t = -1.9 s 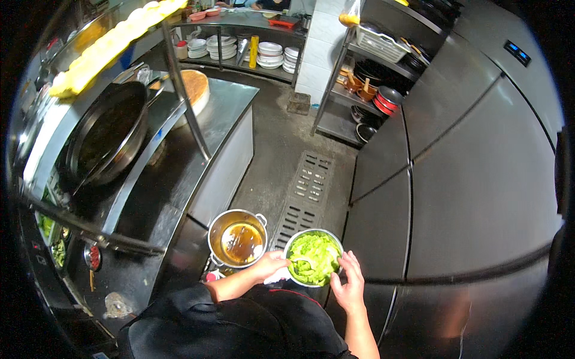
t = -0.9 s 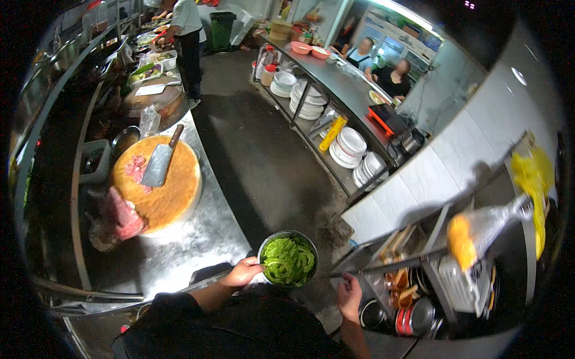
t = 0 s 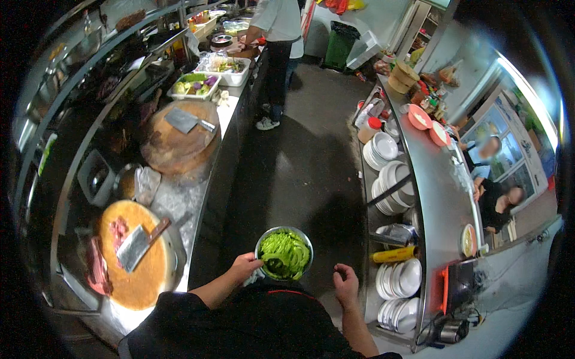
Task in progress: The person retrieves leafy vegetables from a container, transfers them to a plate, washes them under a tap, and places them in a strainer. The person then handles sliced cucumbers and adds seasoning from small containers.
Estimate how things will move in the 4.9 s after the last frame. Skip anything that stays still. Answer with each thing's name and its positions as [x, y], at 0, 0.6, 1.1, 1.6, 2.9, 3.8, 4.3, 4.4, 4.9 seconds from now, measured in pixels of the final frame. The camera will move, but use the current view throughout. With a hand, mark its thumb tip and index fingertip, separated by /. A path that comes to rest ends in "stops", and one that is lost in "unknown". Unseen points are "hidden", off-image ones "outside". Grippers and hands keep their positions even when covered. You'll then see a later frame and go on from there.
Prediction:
small steel bowl: [284, 254] [301, 143] [320, 90] [321, 66] [280, 76] [281, 78] [282, 82] [282, 81] [280, 71]
sliced green vegetables: [284, 254] [302, 143] [320, 90] [321, 67] [281, 76] [281, 78] [283, 82] [283, 81] [280, 71]
white cloth: [254, 276] [287, 164] [309, 100] [318, 72] [292, 79] [296, 77] [298, 79] [298, 78] [294, 71]
left hand: [262, 264]/[264, 263] [288, 152]/[288, 153] [311, 93]/[309, 98] [316, 69]/[316, 70] [286, 78]/[285, 80] [289, 78]/[287, 81] [292, 81]/[289, 83] [293, 80]/[289, 81] [289, 72]/[287, 73]
right hand: [336, 273]/[338, 267] [340, 138]/[339, 135] [342, 89]/[341, 88] [336, 63]/[335, 64] [255, 78]/[254, 78] [256, 66]/[253, 65] [255, 62]/[252, 60] [256, 67]/[253, 65] [254, 78]/[247, 78]

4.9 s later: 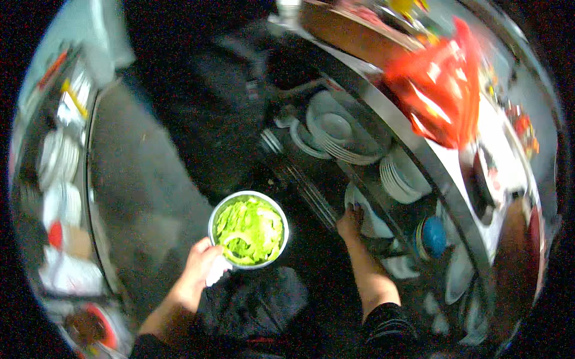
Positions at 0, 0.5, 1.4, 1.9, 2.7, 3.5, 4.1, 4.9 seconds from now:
small steel bowl: [249, 230] [245, 233] [247, 229] [249, 229] [283, 236] [347, 206] [301, 202] [39, 212]
sliced green vegetables: [249, 231] [253, 234] [256, 242] [254, 239] [285, 240] [333, 241] [355, 275] [203, 257]
large white bowl: [306, 140] [306, 140] [332, 151] [329, 160] [310, 254] [403, 238] [481, 333] hidden
white cloth: [217, 269] [226, 282] [230, 291] [231, 286] hidden [283, 209] [205, 289] [67, 272]
left hand: [221, 246]/[225, 243] [227, 255]/[231, 252] [232, 269]/[233, 265] [230, 263]/[234, 259] [256, 254]/[249, 259] [281, 225]/[280, 223] [222, 250]/[217, 240] [58, 243]/[65, 250]
right hand: [339, 220]/[347, 204] [345, 194]/[353, 183] [352, 164]/[354, 166] [353, 183]/[351, 186] [333, 266]/[331, 259] [351, 275]/[353, 265] [375, 307]/[374, 296] [258, 303]/[259, 296]

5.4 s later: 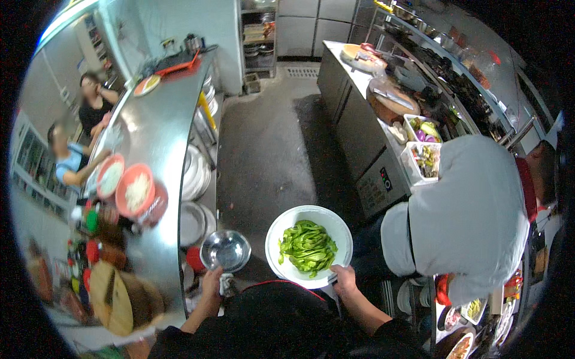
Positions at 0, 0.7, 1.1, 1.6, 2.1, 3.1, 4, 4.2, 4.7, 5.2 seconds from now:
small steel bowl: [225, 251] [305, 95] [381, 85] [390, 78] [390, 78] hidden hidden hidden hidden hidden
sliced green vegetables: [307, 247] [341, 154] [375, 136] [374, 87] [327, 50] [323, 24] [357, 25] [367, 26] [389, 35] [412, 50]
large white bowl: [308, 247] [343, 154] [376, 136] [375, 88] [328, 50] [324, 24] [359, 28] [368, 28] [390, 38] [412, 54]
white cloth: [226, 284] [287, 118] [367, 97] [351, 79] [301, 51] [309, 23] [346, 23] [356, 23] [380, 32] hidden
left hand: [219, 266]/[223, 263] [294, 109]/[291, 112] [373, 89]/[371, 91] [364, 76]/[364, 79] [305, 45]/[310, 51] [315, 22]/[316, 24] [351, 24]/[354, 27] [361, 24]/[363, 27] [384, 33]/[385, 36] [406, 48]/[407, 50]
right hand: [333, 267]/[332, 261] [351, 175]/[353, 178] [377, 150]/[384, 153] [378, 95]/[383, 99] [336, 53]/[337, 55] [331, 22]/[335, 20] [360, 24]/[362, 24] [365, 25]/[371, 26] [390, 33]/[392, 33] [412, 48]/[414, 48]

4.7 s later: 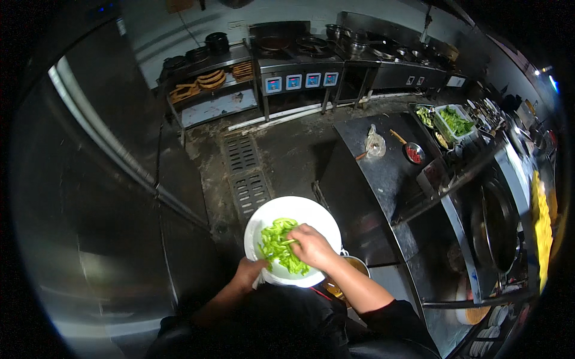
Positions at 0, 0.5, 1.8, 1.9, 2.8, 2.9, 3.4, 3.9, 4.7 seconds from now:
sliced green vegetables: [282, 246] [285, 151] [356, 79] [361, 78] [424, 90] [428, 88] [445, 83] [455, 90] [464, 96]
large white bowl: [293, 241] [293, 149] [359, 83] [365, 84] [427, 94] [431, 91] [446, 85] [456, 89] [466, 95]
white cloth: [259, 280] hidden [332, 82] [338, 81] [409, 91] [415, 89] [433, 79] [445, 82] [455, 86]
left hand: [267, 263]/[268, 255] [267, 167]/[270, 164] [343, 82]/[343, 86] [348, 82]/[348, 86] [416, 91]/[414, 94] [421, 89]/[420, 92] [438, 81]/[438, 84] [449, 84]/[449, 86] [460, 89]/[460, 91]
right hand: [296, 246]/[290, 237] [289, 147]/[287, 139] [358, 73]/[364, 72] [363, 69]/[370, 70] [425, 87]/[430, 86] [429, 87]/[434, 86] [445, 82]/[447, 81] [471, 105]/[472, 106] [476, 126]/[476, 128]

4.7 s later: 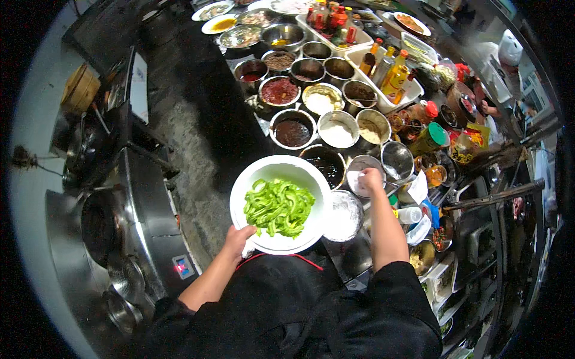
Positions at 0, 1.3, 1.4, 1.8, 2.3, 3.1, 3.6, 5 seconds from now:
sliced green vegetables: [279, 207] [167, 266] [159, 279] [152, 288] [145, 282] [144, 282] [141, 281] [137, 275]
large white bowl: [280, 205] [158, 272] [151, 283] [147, 287] [140, 282] [125, 289] stops
white cloth: [247, 250] [192, 297] [189, 304] hidden hidden [171, 320] [225, 333] [264, 330]
left hand: [254, 228]/[256, 221] [178, 284]/[182, 287] [172, 292]/[175, 293] [165, 297]/[169, 296] [162, 292]/[164, 292] [162, 315]/[172, 321] [217, 338]/[221, 334] [255, 335]/[259, 331]
right hand: [359, 177]/[361, 174] [172, 254]/[157, 253] [169, 279]/[146, 273] [146, 289]/[139, 288] [149, 274]/[137, 284] [141, 277]/[135, 281] [141, 280]/[134, 284] [137, 275]/[131, 278]

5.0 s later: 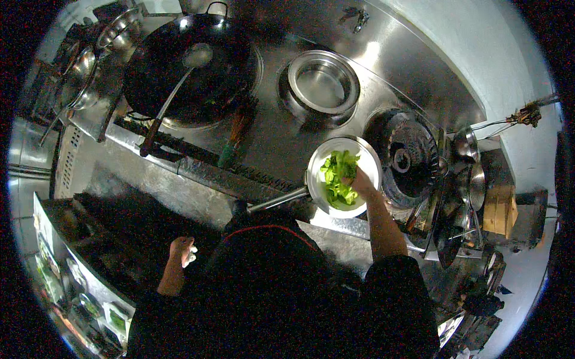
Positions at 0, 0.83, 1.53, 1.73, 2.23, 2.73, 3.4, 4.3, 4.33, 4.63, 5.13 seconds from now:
right hand: [340, 181]/[344, 162] [331, 174]/[336, 159] [334, 181]/[335, 165] [340, 177]/[339, 164] [328, 173]/[332, 161] [334, 172]/[341, 161] [335, 177]/[343, 157] [333, 175]/[339, 157] [328, 175]/[336, 157] [336, 174]/[340, 158] [337, 187]/[338, 162]

